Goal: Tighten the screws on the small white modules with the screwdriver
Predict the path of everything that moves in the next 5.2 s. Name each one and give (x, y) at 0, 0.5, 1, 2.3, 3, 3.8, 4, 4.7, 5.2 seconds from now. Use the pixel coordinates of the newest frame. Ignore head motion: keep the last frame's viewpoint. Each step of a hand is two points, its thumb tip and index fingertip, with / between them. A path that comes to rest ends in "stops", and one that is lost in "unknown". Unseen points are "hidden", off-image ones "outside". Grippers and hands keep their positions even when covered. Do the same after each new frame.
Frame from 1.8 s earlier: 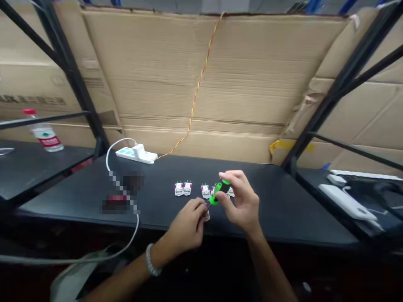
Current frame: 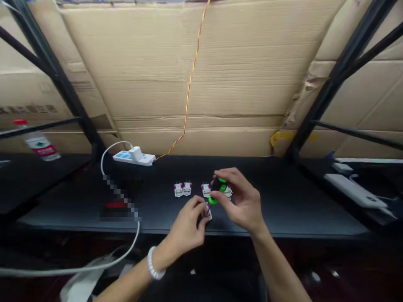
green and black screwdriver: (217, 192) (218, 193) (213, 194) (212, 200) stops
right hand: (213, 192)/(213, 172) (214, 193)/(214, 172) (215, 197)/(209, 174) (208, 203)/(205, 184) (210, 201)/(202, 182) (212, 201)/(206, 181) (218, 196)/(206, 179) (215, 200)/(207, 177) (212, 202)/(204, 184)

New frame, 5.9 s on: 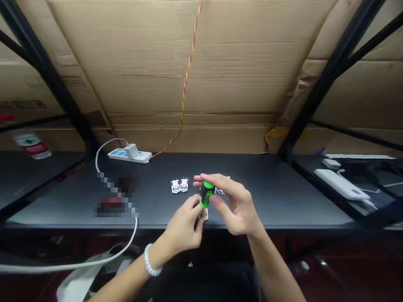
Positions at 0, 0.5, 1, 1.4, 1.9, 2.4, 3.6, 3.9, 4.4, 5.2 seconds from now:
green and black screwdriver: (206, 195) (209, 194) (230, 186) (247, 182) (250, 182) (247, 183) (247, 187) (246, 187) (248, 187) (244, 188)
small white and purple module: (205, 213) (205, 213) (196, 206) (197, 211) (197, 211) (197, 211) (197, 211) (197, 211) (195, 216) (198, 210)
left hand: (202, 217)/(208, 216) (201, 217)/(207, 215) (194, 210)/(196, 212) (194, 191)/(198, 196) (196, 193)/(201, 197) (200, 193)/(205, 197) (205, 192)/(208, 198) (201, 195)/(205, 200) (198, 210)/(198, 215) (197, 208)/(201, 214)
right hand: (209, 197)/(199, 178) (202, 196)/(200, 179) (229, 183)/(232, 164) (246, 179)/(254, 160) (247, 179)/(253, 161) (244, 182)/(247, 164) (241, 187)/(248, 169) (240, 187)/(247, 169) (241, 188)/(249, 169) (238, 188)/(245, 170)

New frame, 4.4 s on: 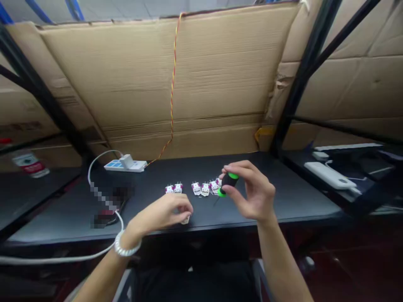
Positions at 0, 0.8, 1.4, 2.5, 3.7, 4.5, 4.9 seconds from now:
green and black screwdriver: (226, 185) (223, 186) (206, 188) (195, 190) (194, 188) (195, 187) (195, 184)
small white and purple module: (185, 218) (189, 212) (189, 211) stops
right hand: (223, 187)/(224, 169) (221, 188)/(220, 170) (205, 189)/(205, 170) (192, 192)/(192, 171) (192, 188)/(190, 170) (193, 190)/(192, 171) (193, 186)/(193, 169)

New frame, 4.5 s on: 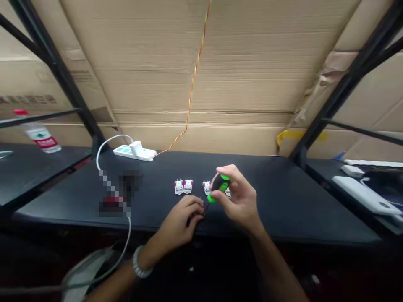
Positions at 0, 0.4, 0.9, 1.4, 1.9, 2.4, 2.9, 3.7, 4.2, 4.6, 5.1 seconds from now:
green and black screwdriver: (216, 190) (217, 187) (215, 191) (200, 182) (202, 176) (205, 175) (204, 177) (204, 179) (209, 180) (206, 181) (202, 176)
small white and purple module: (200, 211) (200, 212) (200, 212) (200, 209) (202, 202) (200, 204) (199, 206) stops
left hand: (200, 214)/(205, 220) (199, 215)/(205, 219) (200, 214)/(203, 219) (199, 213)/(203, 217) (203, 207)/(207, 210) (201, 209)/(206, 210) stops
right hand: (212, 193)/(215, 171) (212, 189)/(216, 169) (211, 195)/(213, 172) (202, 181)/(188, 165) (203, 174)/(193, 158) (206, 174)/(198, 155) (208, 177)/(197, 156) (205, 180)/(197, 160) (203, 182)/(199, 162) (201, 186)/(198, 164) (205, 172)/(196, 166)

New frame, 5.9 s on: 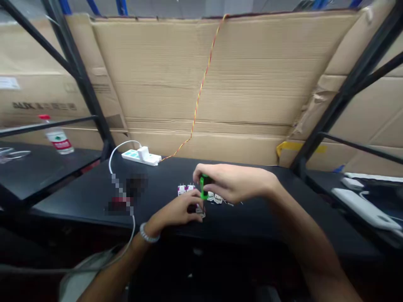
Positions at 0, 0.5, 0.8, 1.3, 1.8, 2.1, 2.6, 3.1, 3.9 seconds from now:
green and black screwdriver: (203, 189) (204, 186) (208, 186) (202, 185) (208, 188) (204, 187) (213, 188) (210, 188) hidden
right hand: (205, 189)/(195, 186) (204, 189)/(190, 180) (206, 188)/(203, 184) (196, 184)/(191, 181) (197, 179)/(210, 183) (209, 184)/(194, 182) (196, 179)/(222, 179) (214, 188)/(204, 189) unknown

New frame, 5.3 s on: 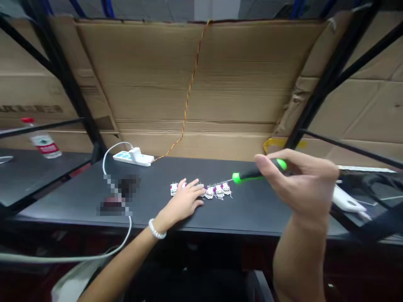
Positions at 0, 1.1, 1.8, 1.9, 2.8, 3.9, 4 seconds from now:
green and black screwdriver: (251, 174) (274, 192) (271, 191) (271, 191) (268, 190) (235, 171) (233, 173)
left hand: (201, 201)/(208, 194) (202, 188)/(205, 190) (200, 192)/(203, 195) (200, 192)/(203, 196) (198, 177)/(202, 180) (192, 201)/(196, 203) (192, 202)/(195, 204)
right hand: (253, 153)/(260, 168) (292, 175)/(289, 186) (285, 175)/(284, 184) (284, 176)/(284, 184) (282, 175)/(280, 183) (244, 161)/(241, 157) (241, 161)/(238, 158)

